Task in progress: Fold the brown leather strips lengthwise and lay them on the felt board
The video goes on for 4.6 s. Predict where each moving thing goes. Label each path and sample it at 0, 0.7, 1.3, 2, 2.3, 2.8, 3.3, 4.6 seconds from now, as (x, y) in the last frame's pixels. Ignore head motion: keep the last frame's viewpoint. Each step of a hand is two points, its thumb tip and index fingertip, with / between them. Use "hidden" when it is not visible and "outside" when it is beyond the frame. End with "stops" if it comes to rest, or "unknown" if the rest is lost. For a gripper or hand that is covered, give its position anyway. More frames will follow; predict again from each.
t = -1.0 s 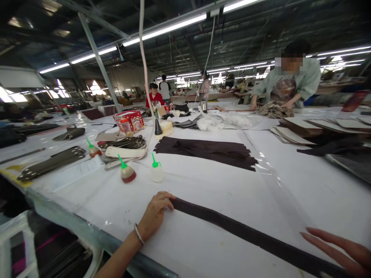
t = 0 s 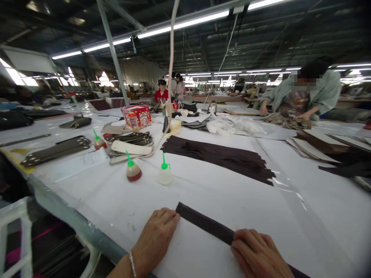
brown leather strip: (231, 237) (241, 239) (236, 237) (231, 234) (228, 231) (226, 231) (223, 229) (241, 238)
left hand: (172, 225)/(182, 220) (175, 224)/(183, 218) (175, 218)/(182, 213) (174, 217)/(179, 213) (175, 216)/(180, 211) (174, 217)/(180, 211) (169, 214)/(176, 208) (172, 206)/(184, 204)
right hand: (231, 243)/(226, 245) (189, 211)/(187, 211) (187, 207)/(182, 206) (190, 206)/(182, 205) (189, 208)/(182, 206) (187, 211)/(180, 207) (187, 211)/(177, 203) (195, 212)/(189, 216)

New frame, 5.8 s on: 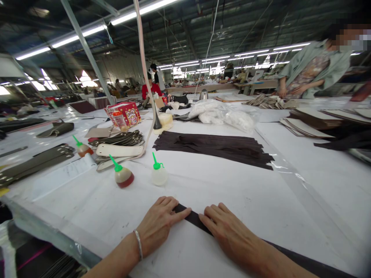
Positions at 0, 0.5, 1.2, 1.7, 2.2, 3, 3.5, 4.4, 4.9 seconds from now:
brown leather strip: (268, 245) (280, 251) (325, 277) outside outside outside outside outside outside
left hand: (173, 216)/(192, 209) (181, 210)/(199, 206) (200, 235)/(218, 226) (200, 239)/(231, 229) (241, 253)/(261, 243) (253, 268)/(296, 263) (292, 277)/(311, 269) (276, 277)/outside outside
right hand: (209, 224)/(202, 225) (217, 229)/(211, 230) (239, 240)/(237, 245) (266, 256)/(260, 259) (284, 266)/(280, 271) outside outside outside outside

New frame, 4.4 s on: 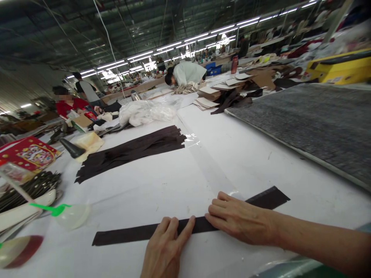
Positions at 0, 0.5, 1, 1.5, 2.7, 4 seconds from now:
brown leather strip: (198, 225) (201, 225) (180, 228) (178, 229) (196, 228) (211, 228)
left hand: (170, 238)/(194, 215) (179, 230)/(202, 213) (209, 222)/(215, 210) (207, 226)/(216, 213) (225, 231)/(244, 214) (245, 229)/(263, 215)
right hand: (215, 221)/(215, 225) (237, 217)/(233, 221) (229, 219)/(228, 214) (231, 216)/(234, 222) (262, 220)/(260, 222) (307, 222)/(290, 217)

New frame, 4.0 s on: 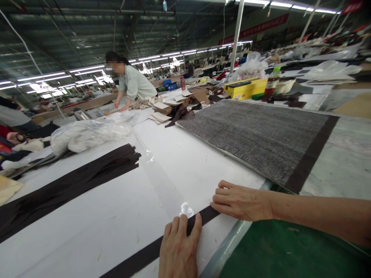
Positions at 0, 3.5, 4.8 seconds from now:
brown leather strip: (154, 251) (105, 188) (59, 200)
left hand: (187, 234)/(199, 214) (5, 230)/(5, 235) (83, 191)/(88, 185)
right hand: (220, 209)/(214, 209) (157, 158)/(148, 160) (144, 171)/(135, 173)

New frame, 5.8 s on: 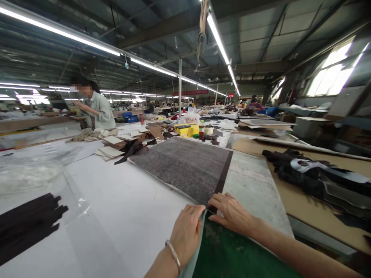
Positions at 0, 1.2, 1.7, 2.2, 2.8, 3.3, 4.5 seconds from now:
brown leather strip: (223, 175) (224, 175) (227, 171) (233, 156) (246, 129) (172, 209) hidden
left hand: (198, 222)/(208, 209) (202, 221)/(214, 209) (201, 224)/(213, 212) (201, 225)/(213, 212) (200, 226)/(209, 213) (105, 239)/(115, 229) unknown
right hand: (212, 214)/(212, 209) (219, 202)/(216, 204) (261, 150)/(261, 153) unknown

